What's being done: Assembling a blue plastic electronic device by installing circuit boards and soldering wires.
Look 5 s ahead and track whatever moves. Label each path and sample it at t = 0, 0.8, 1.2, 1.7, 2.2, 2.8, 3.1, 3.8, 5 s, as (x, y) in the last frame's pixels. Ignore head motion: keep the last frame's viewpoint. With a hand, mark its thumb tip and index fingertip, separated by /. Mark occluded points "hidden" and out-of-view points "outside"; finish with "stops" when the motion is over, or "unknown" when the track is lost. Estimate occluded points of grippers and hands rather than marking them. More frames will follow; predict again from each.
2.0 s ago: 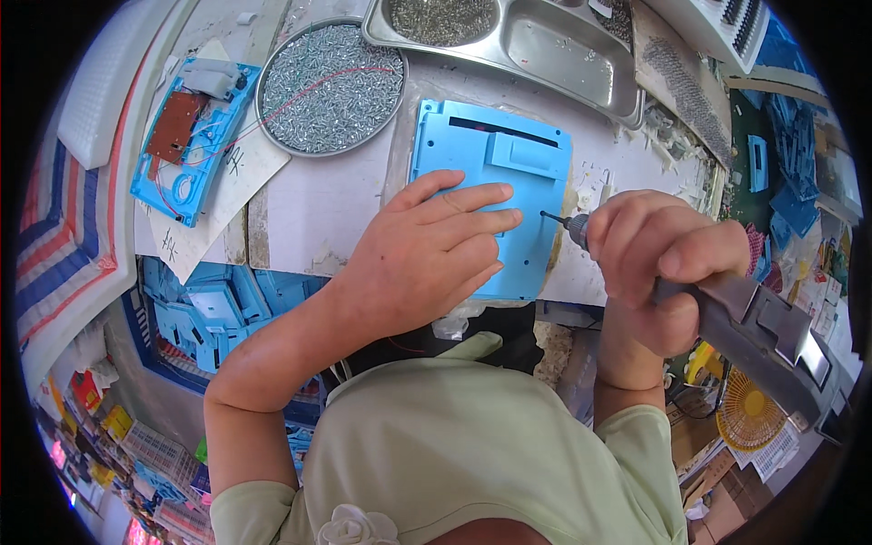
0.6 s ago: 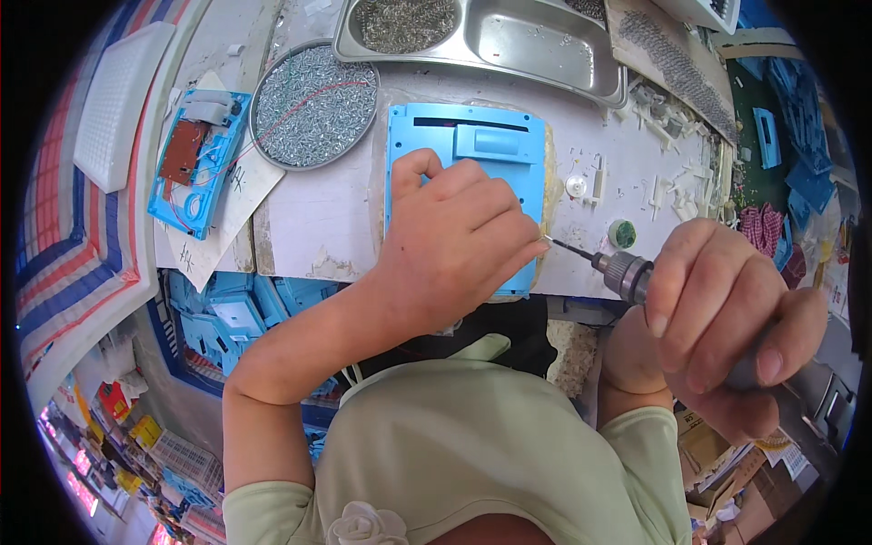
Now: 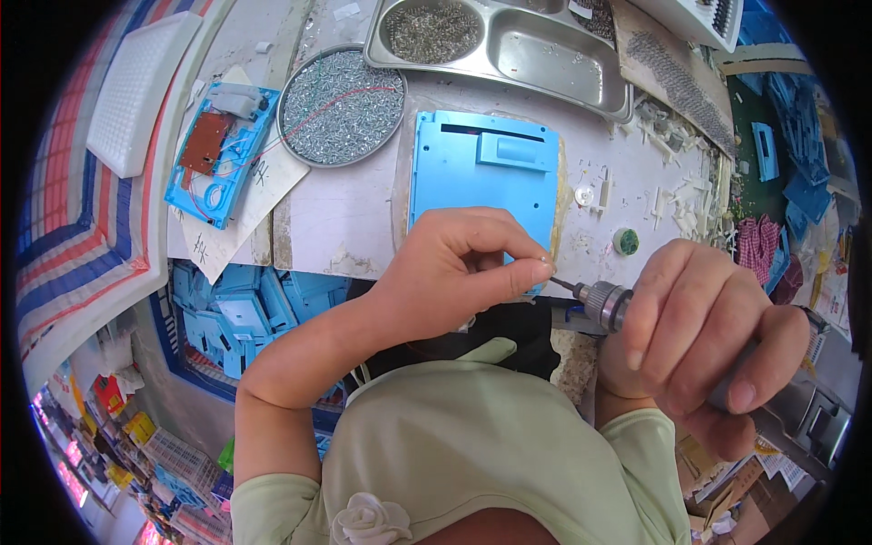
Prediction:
grey electric screwdriver: (729, 371) (747, 360) (722, 263) (714, 246) (747, 303) (753, 321) (743, 319) (730, 272) (715, 91)
left hand: (534, 275)/(537, 272) (522, 291)/(536, 279) (490, 240)/(498, 225) (492, 244)/(495, 233) (529, 260)/(532, 253) (521, 260)/(532, 249) (521, 266)/(531, 252) (483, 240)/(490, 230) (486, 244)/(493, 233)
right hand: (713, 485)/(732, 403) (768, 461)/(779, 387) (689, 266)/(677, 205) (649, 276)/(665, 205) (766, 391)/(774, 304) (755, 438)/(774, 348) (733, 431)/(749, 330) (716, 339)/(711, 245) (701, 83)/(671, 51)

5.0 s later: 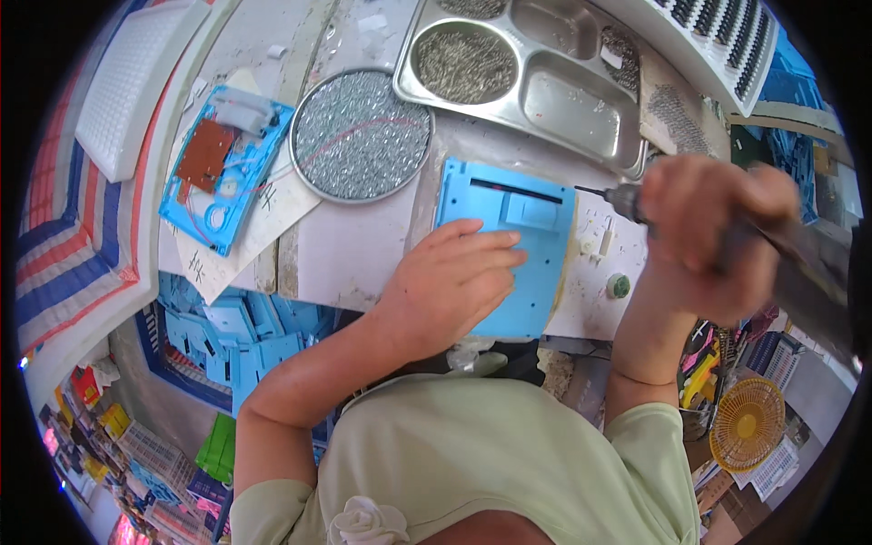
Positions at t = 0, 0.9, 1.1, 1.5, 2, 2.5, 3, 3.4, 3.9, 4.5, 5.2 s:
grey electric screwdriver: (749, 252) (707, 329) (650, 166) (600, 151) (621, 152) (599, 147) (582, 193) (579, 427) (513, 418) (496, 430) (502, 481)
left hand: (498, 289)/(507, 282) (454, 270)/(458, 268) (462, 274)/(469, 265) (468, 274)/(470, 268) (469, 271)/(468, 268) (474, 271)/(472, 267) (471, 268)/(466, 271) (457, 275)/(465, 268) (376, 154)/(374, 145) (427, 269)/(420, 257) (396, 317)/(400, 279)
right hand: (743, 249)/(726, 196) (767, 400)/(735, 319) (630, 137)/(580, 93) (458, 116)/(484, 125) (506, 134)/(532, 108) (456, 118)/(484, 123) (442, 173)/(482, 166) (623, 515)/(600, 419) (457, 423)/(468, 336) (451, 443)/(468, 360) (430, 448)/(459, 412)

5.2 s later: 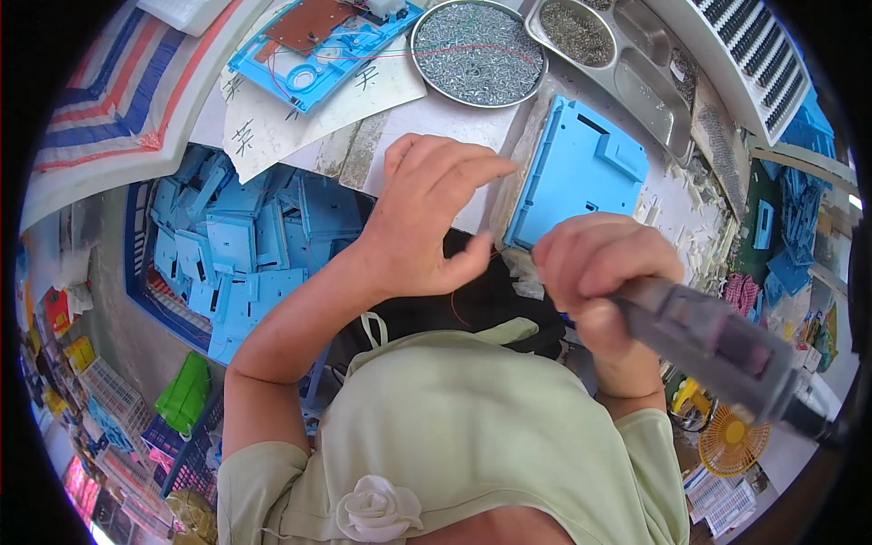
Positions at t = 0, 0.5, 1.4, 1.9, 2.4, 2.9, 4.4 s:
grey electric screwdriver: (674, 327) (772, 304) (773, 326) (762, 257) (814, 185) stops
open blue housing with circuit board: (324, 41) (324, 41) (324, 41) (326, 39) (339, 20) (587, 196) (575, 195)
left hand: (475, 224)/(508, 173) (583, 218)/(603, 204) (585, 178)/(596, 142) (259, 104)/(250, 82) (289, 109)/(289, 90) (516, 267)/(533, 258) (553, 296)/(569, 284)
right hand: (564, 326)/(592, 287) (769, 279)/(772, 259) (786, 334)/(784, 303) (801, 278)/(799, 225) (744, 282)/(769, 250) (637, 221)/(634, 174) (607, 280)/(609, 252)

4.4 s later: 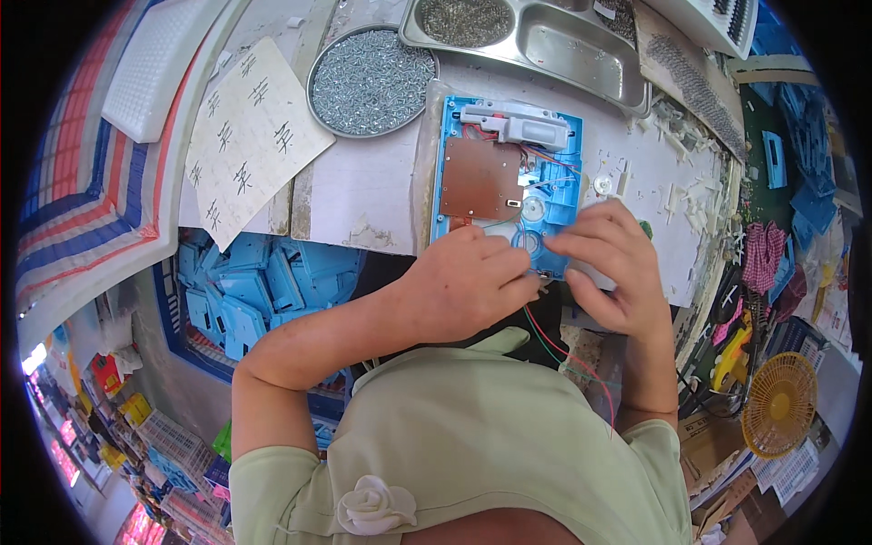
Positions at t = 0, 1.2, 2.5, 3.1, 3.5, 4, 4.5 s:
left hand: (514, 299)/(527, 285) (435, 283)/(439, 267) (428, 279)/(447, 266) (421, 278)/(440, 263) (443, 253)/(461, 229) outside outside
right hand: (567, 272)/(556, 243) (726, 32)/(725, 29) (543, 254)/(536, 240) (526, 260)/(527, 238) (673, 207)/(682, 200) (697, 236)/(699, 219) (680, 226)/(685, 206)

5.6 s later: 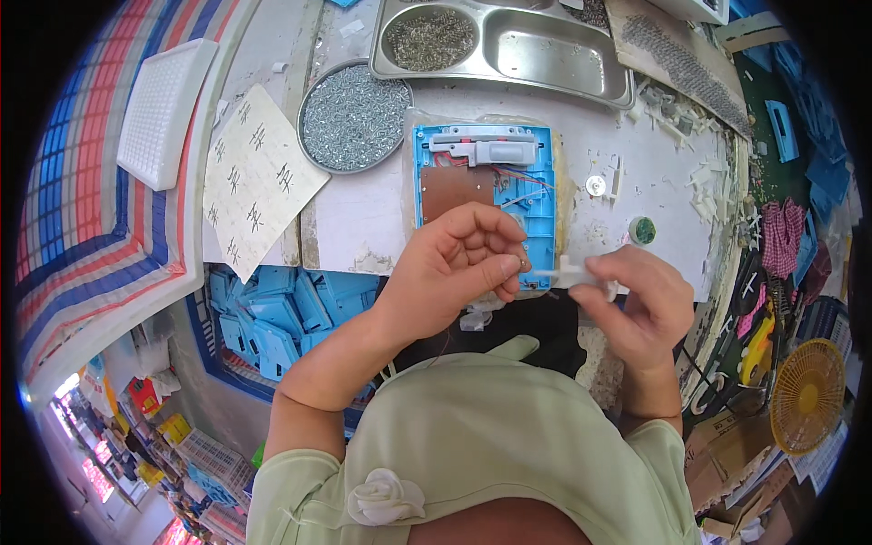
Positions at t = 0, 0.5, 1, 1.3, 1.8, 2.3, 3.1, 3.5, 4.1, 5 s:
white plastic plunger piece: (572, 275) (597, 273) (562, 238) (534, 229) stops
grey plastic button piece: hidden hidden hidden hidden hidden hidden (709, 156) (652, 160) (679, 211) (682, 231)
left hand: (509, 263)/(516, 236) (517, 220)/(520, 201) (488, 212)/(484, 203) (496, 214)/(492, 208) (494, 210)/(496, 203) (503, 213)/(497, 208) (490, 225)/(491, 214) (566, 187)/(576, 167) (664, 174)/(661, 160) (680, 41)/(680, 35)
right hand: (569, 290)/(591, 264) (592, 292)/(575, 257) (570, 260)/(574, 227) (554, 249)/(559, 231) (557, 250)/(556, 233) (542, 244)/(548, 222) (709, 155)/(712, 151) (649, 171)/(662, 150) (692, 227)/(683, 186) (681, 251)/(686, 210)

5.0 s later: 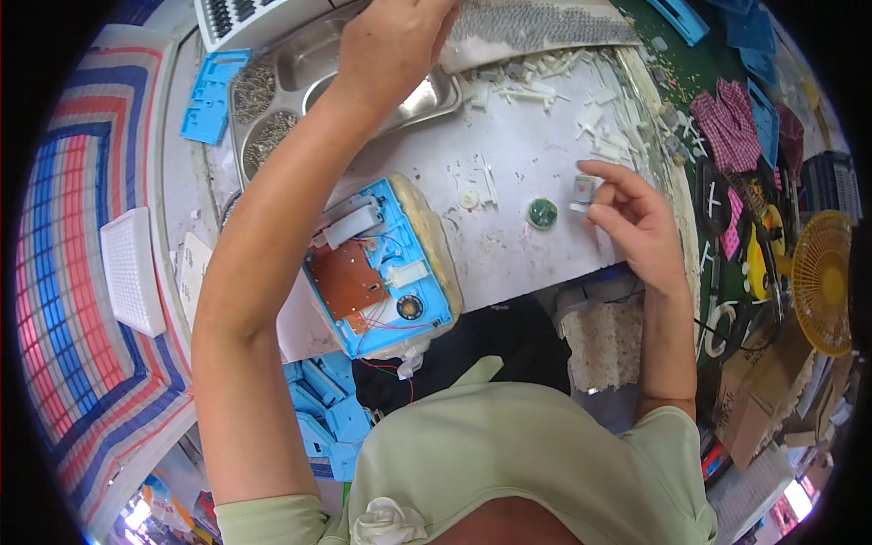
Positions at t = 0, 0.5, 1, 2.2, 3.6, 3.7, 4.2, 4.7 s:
grey plastic button piece: (583, 192) (553, 207) (455, 287) (428, 324) (434, 220) (428, 224) (412, 231) (407, 226)
left hand: (458, 5)/outside (423, 308)/(428, 293) (441, 321)/(425, 297) (417, 329)/(402, 322) (392, 309)/(393, 293) (394, 310)/(395, 291) (391, 323)/(388, 305) (381, 246)/(366, 226)
right hand: (589, 214)/(580, 167) (567, 215)/(547, 187) (462, 310)/(440, 258) (447, 336)/(415, 327) (446, 237)/(433, 209) (438, 240)/(424, 212) (427, 241)/(411, 218) (412, 235)/(403, 217)

